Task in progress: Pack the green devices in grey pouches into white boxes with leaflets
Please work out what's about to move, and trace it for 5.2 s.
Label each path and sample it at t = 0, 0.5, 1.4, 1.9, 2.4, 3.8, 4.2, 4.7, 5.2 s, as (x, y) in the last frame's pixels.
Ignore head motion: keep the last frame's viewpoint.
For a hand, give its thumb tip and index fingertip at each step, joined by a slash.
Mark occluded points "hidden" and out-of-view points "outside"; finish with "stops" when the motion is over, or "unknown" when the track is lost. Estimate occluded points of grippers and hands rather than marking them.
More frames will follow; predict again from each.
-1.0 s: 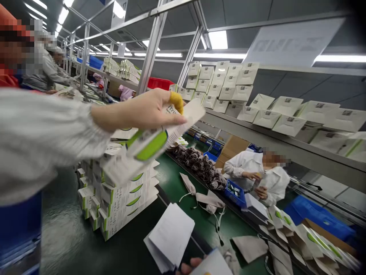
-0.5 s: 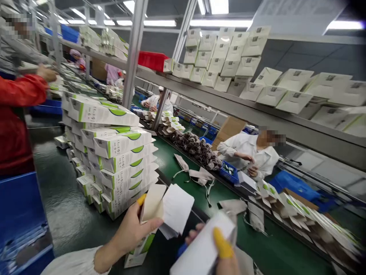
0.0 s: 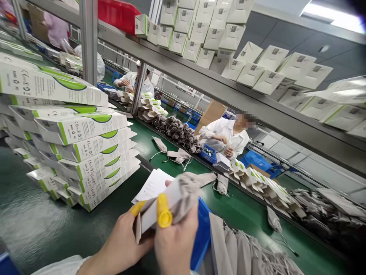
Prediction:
white and green product box: (141, 225) (138, 224) (145, 232) (155, 229) (152, 225) (177, 197) (204, 183) (180, 169) (180, 169)
grey pouch with white leaflet: (172, 202) (150, 217) (144, 230) (156, 225) (152, 225) hidden hidden hidden hidden
small battery pack: hidden hidden (168, 233) (159, 234) (152, 232) hidden hidden hidden hidden
grey drawstring pouch: (222, 184) (222, 184) (222, 184) (222, 184) (222, 184) (222, 184) (222, 184) (222, 184) (171, 135)
white paper leaflet: hidden hidden hidden hidden hidden (164, 184) (164, 184) (166, 178) (162, 173)
left hand: (155, 233)/(155, 204) (155, 235)/(158, 210) (155, 240)/(156, 215) (165, 246)/(160, 211) (155, 236)/(150, 204) (158, 175)/(147, 154) (158, 182)/(147, 181) (168, 201)/(165, 187) (163, 195)/(166, 198)
right hand: (163, 197)/(175, 186) (151, 224)/(159, 204) (174, 237)/(173, 231) (177, 233)/(173, 238) (172, 223)/(174, 205) (183, 205)/(192, 187) (208, 176)/(209, 177) (178, 153)/(179, 151) (169, 152)/(171, 149)

